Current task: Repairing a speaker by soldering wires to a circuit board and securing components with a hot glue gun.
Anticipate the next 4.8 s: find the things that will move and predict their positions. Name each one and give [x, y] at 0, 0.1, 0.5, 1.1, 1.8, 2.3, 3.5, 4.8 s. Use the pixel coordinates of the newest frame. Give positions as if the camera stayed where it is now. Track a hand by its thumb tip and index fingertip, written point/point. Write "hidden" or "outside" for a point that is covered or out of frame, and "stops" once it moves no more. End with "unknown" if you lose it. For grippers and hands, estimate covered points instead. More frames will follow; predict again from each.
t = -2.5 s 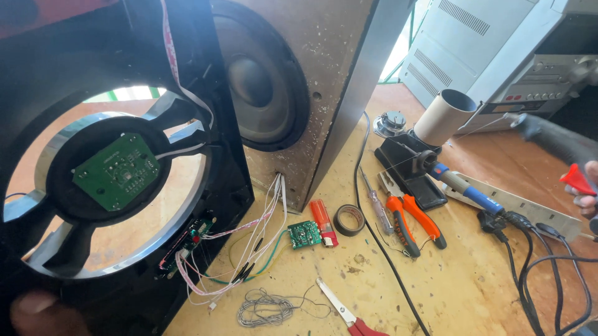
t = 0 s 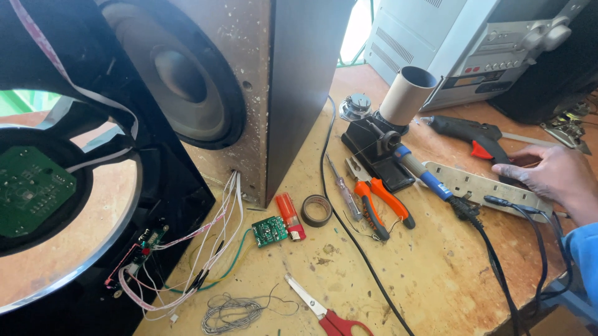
right hand: [493, 168]/[510, 161] [494, 169]/[510, 164] [501, 171]/[512, 165] [351, 193]/[356, 188] [292, 238]/[296, 223] [284, 250]/[279, 220] [279, 262]/[267, 266] [293, 283]/[299, 259]

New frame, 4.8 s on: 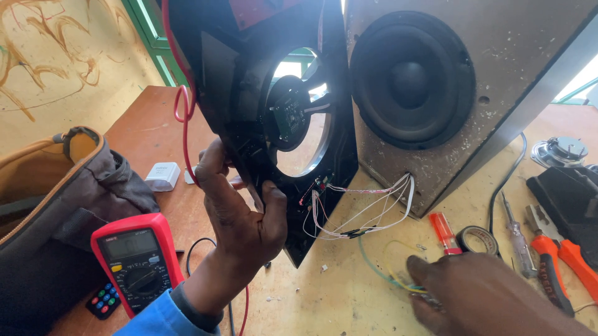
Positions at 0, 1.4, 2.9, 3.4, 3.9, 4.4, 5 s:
black speaker front panel: [271, 103] [272, 108] [291, 95] [287, 87] [254, 74] [248, 77] [244, 91]
wooden speaker cabinet: [458, 89] [458, 89] [465, 76] [451, 77] [399, 81] stops
red multimeter probe with lead: [185, 103] [207, 140] [235, 89] [229, 65] [204, 58] [201, 59] [197, 70]
left hand: [265, 187]/[228, 142] [321, 211]/[255, 180] [318, 186]/[274, 113] [306, 159]/[264, 89] [281, 149]/[230, 88] [277, 145]/[237, 94] [275, 156]/[226, 95]
right hand: [416, 302]/[429, 284] [502, 217]/[514, 244] outside/[570, 56] outside/[563, 52] [477, 161]/[469, 157] [360, 204]/[342, 186] [350, 213]/[336, 191]

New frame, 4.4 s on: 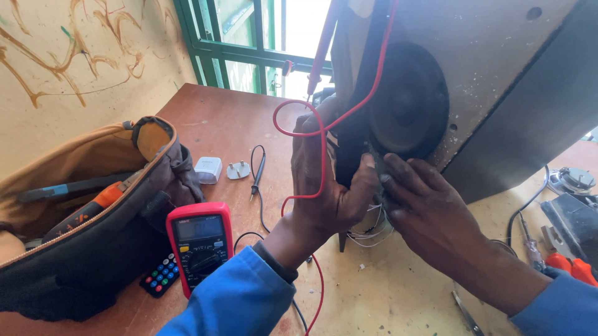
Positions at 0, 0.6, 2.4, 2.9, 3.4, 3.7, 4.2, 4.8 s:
black speaker front panel: [353, 93] [342, 105] [288, 106] [286, 110] [284, 114] [328, 96] [341, 86] [350, 79]
red multimeter probe with lead: [315, 75] [308, 83] [245, 170] [252, 192] [258, 213] [291, 137] [300, 112] [316, 91]
left hand: [365, 153]/[342, 107] [359, 163]/[327, 107] [349, 193]/[281, 158] unknown
right hand: [401, 213]/[384, 195] [392, 220]/[379, 199] [387, 249]/[386, 236] [384, 243]/[389, 232] [389, 274]/[375, 238] [396, 269]/[371, 233] [386, 250]/[374, 223] [400, 244]/[392, 238]

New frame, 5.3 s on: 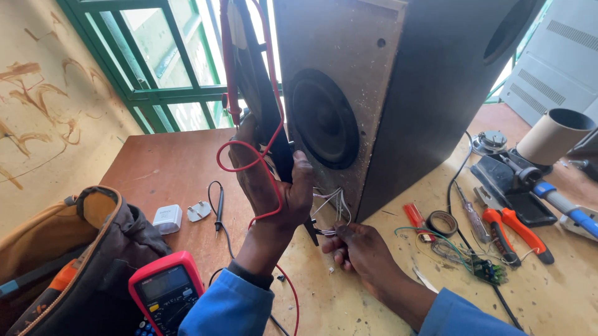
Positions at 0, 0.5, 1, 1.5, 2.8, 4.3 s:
black speaker front panel: [262, 98] [260, 95] [272, 97] [275, 98] [268, 101] [277, 103]
red multimeter probe with lead: [234, 103] [233, 98] [244, 100] [247, 101] [237, 96] [241, 91]
left hand: [297, 154]/[252, 117] [293, 148]/[251, 111] [302, 151]/[261, 117] [304, 152]/[265, 118] [299, 149]/[251, 111] [300, 142]/[253, 103]
right hand: [338, 221]/[324, 235] [349, 205]/[326, 224] [343, 217]/[328, 228] [348, 212]/[327, 221] [335, 218]/[328, 226] [314, 207]/[310, 219]

